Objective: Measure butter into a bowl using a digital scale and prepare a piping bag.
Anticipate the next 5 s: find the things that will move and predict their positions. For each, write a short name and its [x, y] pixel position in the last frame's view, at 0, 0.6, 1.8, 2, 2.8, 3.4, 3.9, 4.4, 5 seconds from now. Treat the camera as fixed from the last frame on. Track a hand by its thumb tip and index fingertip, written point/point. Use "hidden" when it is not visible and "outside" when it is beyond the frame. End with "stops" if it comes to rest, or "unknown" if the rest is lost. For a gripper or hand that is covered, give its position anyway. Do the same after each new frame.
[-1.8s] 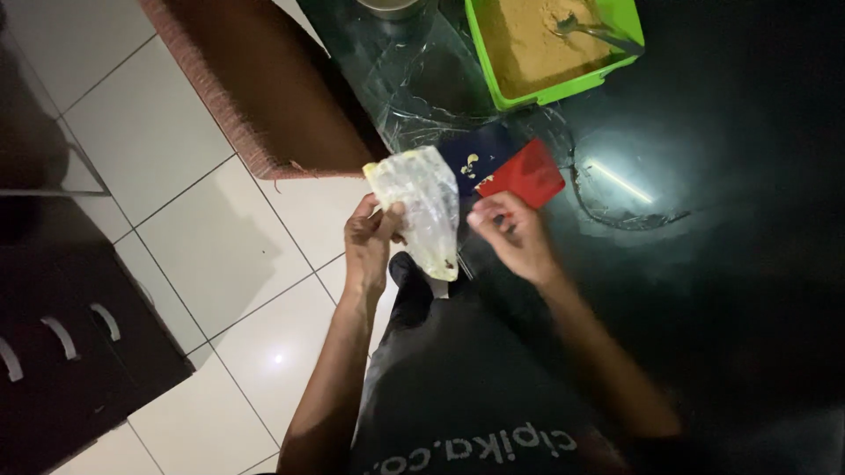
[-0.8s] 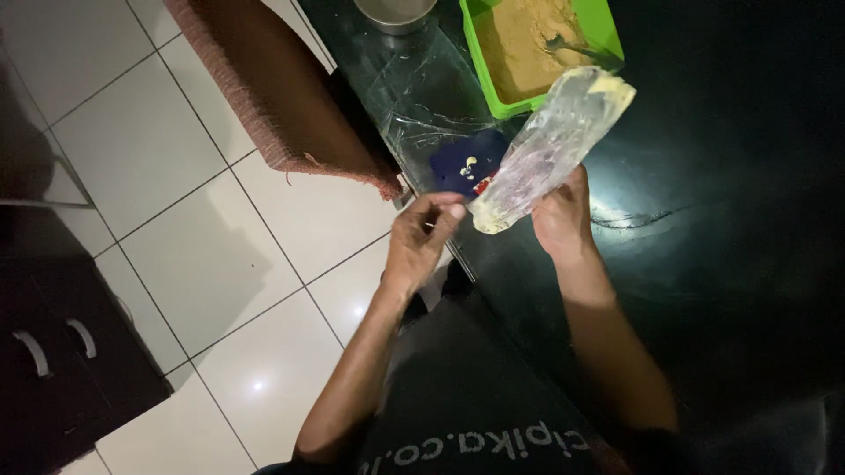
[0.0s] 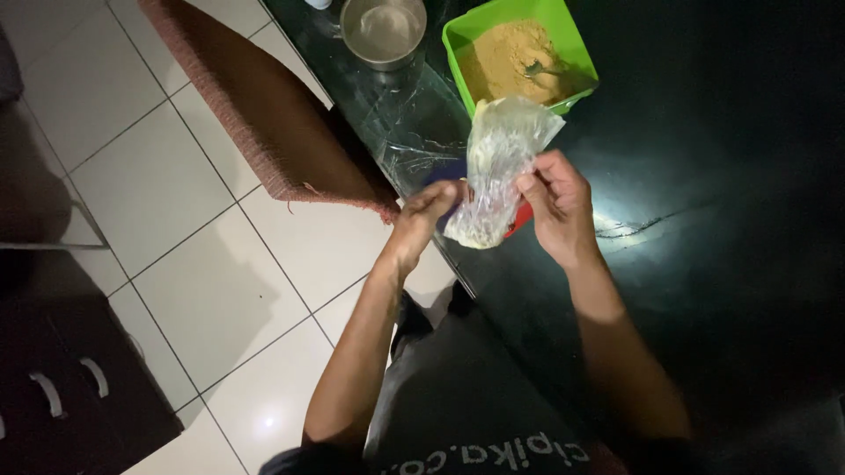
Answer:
clear plastic piping bag with butter smears: [499, 169] [474, 186] [485, 200] [489, 195] [481, 177] [440, 167] [443, 171] [443, 169] [450, 179]
left hand: [447, 186]/[464, 186] [471, 209]/[476, 197] [435, 183]/[442, 187] [453, 195]/[447, 177] [448, 201]/[460, 186] [427, 178]/[441, 162] [430, 180]/[439, 156] [424, 179]/[434, 154] [436, 187]/[441, 157]
right hand: [521, 177]/[522, 175] [498, 198]/[509, 182] [535, 193]/[529, 193] [537, 184]/[530, 183] [516, 168]/[512, 150] [481, 225]/[479, 218] [484, 229]/[482, 225] [502, 230]/[497, 226] [488, 212]/[492, 205]

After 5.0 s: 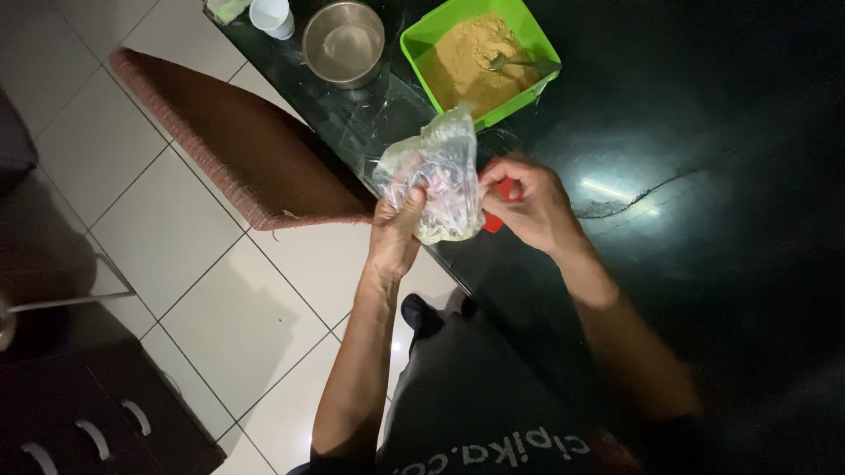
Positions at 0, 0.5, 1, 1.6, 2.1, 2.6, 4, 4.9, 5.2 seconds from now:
clear plastic piping bag with butter smears: [436, 178] [438, 189] [453, 186] [460, 189] [445, 160] [451, 170] [446, 241] [387, 252] [381, 251]
red plastic dough scraper: [498, 193] [498, 193] [498, 193] [498, 193] [498, 193] [498, 193] [498, 193] [435, 112] [440, 125]
left hand: [421, 189]/[424, 157] [420, 200]/[421, 165] [446, 226]/[433, 178] [441, 215]/[445, 194] [433, 188]/[429, 159] [439, 187]/[431, 158] [423, 248]/[414, 226] [367, 272]/[363, 250] [364, 270]/[351, 241]
right hand: [482, 203]/[485, 196] [477, 171]/[465, 180] [486, 152]/[481, 145] [479, 168]/[472, 138] [490, 212]/[479, 210] [498, 203]/[503, 200] [474, 221]/[468, 216] [474, 193]/[509, 132] [502, 157]/[506, 147]

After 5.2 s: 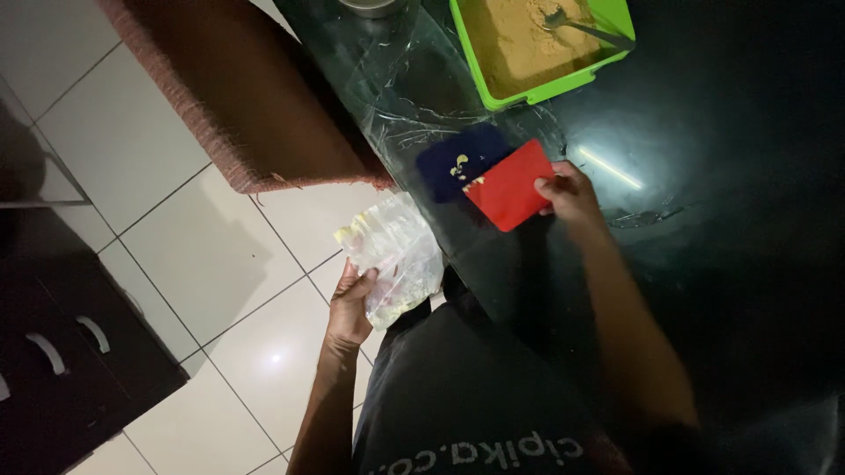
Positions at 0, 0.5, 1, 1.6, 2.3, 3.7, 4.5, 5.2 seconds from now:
clear plastic piping bag with butter smears: [395, 256] [402, 228] [408, 204] [404, 200] [404, 200] [461, 233] [490, 227] [482, 239]
red plastic dough scraper: [510, 186] [519, 183] [516, 173] [521, 162] [500, 156] [621, 177] [643, 176] [527, 181]
left hand: [374, 273]/[365, 239] [391, 225]/[410, 210] [397, 205]/[414, 185] [386, 202]/[399, 187] [386, 203]/[402, 191] [432, 231]/[443, 219] [462, 227]/[475, 209] [455, 211]/[451, 215]
right hand: [537, 180]/[543, 170] [553, 172]/[549, 170] [533, 166]/[537, 160] [522, 156]/[535, 143] [500, 153]/[511, 127] [622, 199]/[621, 183] [595, 197]/[591, 181] [523, 194]/[535, 189]

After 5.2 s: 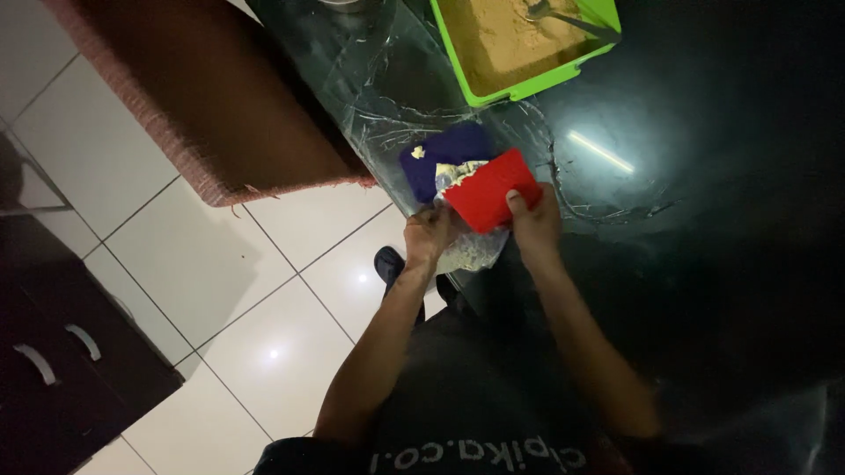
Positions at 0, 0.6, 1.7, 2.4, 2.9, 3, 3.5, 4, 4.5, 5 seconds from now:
clear plastic piping bag with butter smears: [470, 237] [469, 235] [480, 242] [482, 262] [482, 262] [482, 262] [482, 262] [482, 262] [482, 262] hidden
red plastic dough scraper: [492, 190] [485, 184] [481, 171] [477, 175] [475, 182] [477, 188] [546, 236] [568, 243] [392, 415] outside
dark blue rounded dough scraper: [442, 153] [442, 153] [442, 153] [442, 153] [440, 179] [445, 184] hidden hidden hidden hidden
left hand: [444, 208]/[441, 212] [456, 212]/[461, 221] [468, 231]/[469, 235] [419, 192]/[408, 189] [430, 202]/[425, 190] [431, 213]/[429, 205] [442, 259]/[451, 249] [492, 324]/[486, 293] outside outside
right hand: [511, 193]/[524, 187] [503, 181]/[518, 177] [500, 171]/[517, 167] [493, 171]/[510, 166] [494, 180]/[509, 169] [496, 185]/[508, 175] [571, 232]/[576, 218] [605, 231]/[598, 217] [425, 404]/[405, 371] outside

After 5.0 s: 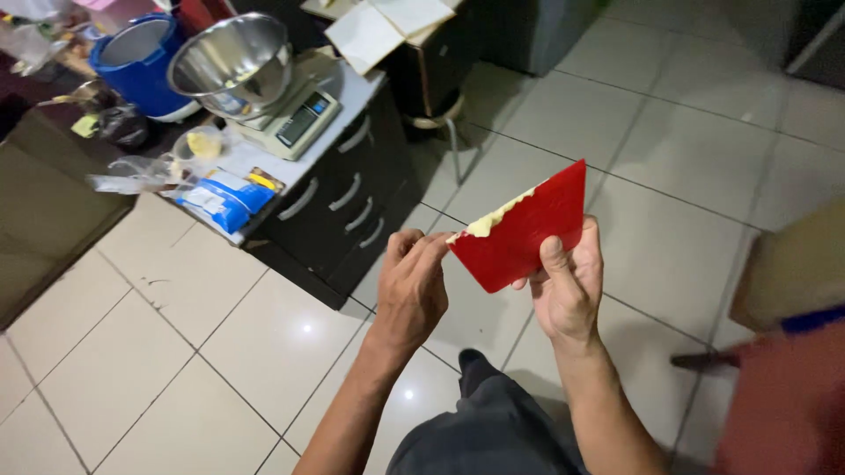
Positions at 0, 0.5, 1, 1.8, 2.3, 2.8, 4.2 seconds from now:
red plastic dough scraper: [524, 230] [417, 104] [319, 100] [268, 73] [258, 44] [258, 35] [260, 64]
dark blue rounded dough scraper: [479, 249] [342, 171] [234, 128] [168, 49] [181, 25] [220, 9] [190, 33]
left hand: [437, 255]/[453, 236] [322, 211]/[329, 208] [240, 180]/[239, 178] [210, 114]/[201, 110] [196, 76]/[196, 67] [226, 63]/[225, 57] [204, 84]/[206, 78]
right hand: [556, 234]/[553, 216] [436, 98]/[437, 93] [332, 85]/[336, 82] [278, 60]/[284, 64] [266, 29]/[269, 29] [267, 18]/[270, 23] [268, 49]/[269, 49]

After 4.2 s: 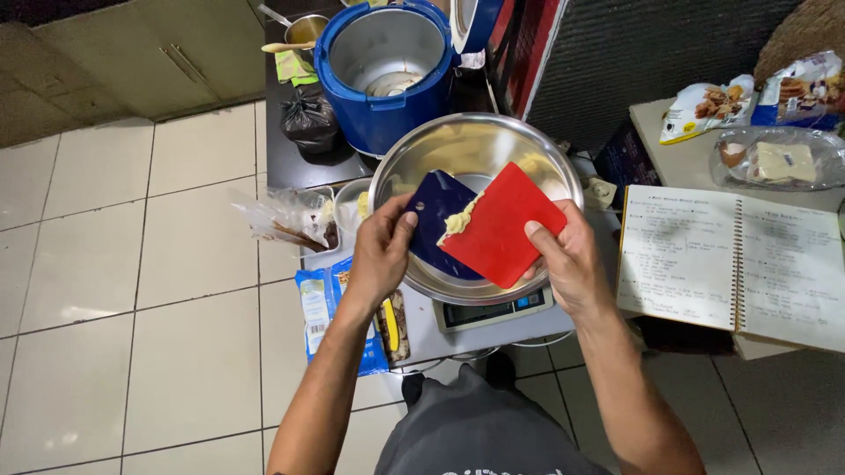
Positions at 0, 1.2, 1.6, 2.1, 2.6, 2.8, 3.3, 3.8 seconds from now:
red plastic dough scraper: [503, 226] [529, 193] [526, 199] [526, 201] [523, 207] [517, 210] [508, 218] [476, 246]
dark blue rounded dough scraper: [440, 224] [395, 227] [410, 233] [415, 233] [424, 234] [428, 233] [431, 230] [412, 221]
left hand: [414, 213]/[425, 196] [372, 258]/[364, 251] [384, 263]/[377, 244] [389, 265]/[381, 246] [398, 263]/[390, 243] [401, 262]/[393, 243] [403, 259]/[397, 239] [390, 251]/[382, 234]
right hand: [530, 224]/[532, 212] [551, 206]/[561, 196] [550, 211]/[558, 204] [548, 214]/[558, 203] [534, 219]/[546, 196] [528, 222]/[541, 198] [511, 234]/[520, 222] [489, 257]/[496, 236]

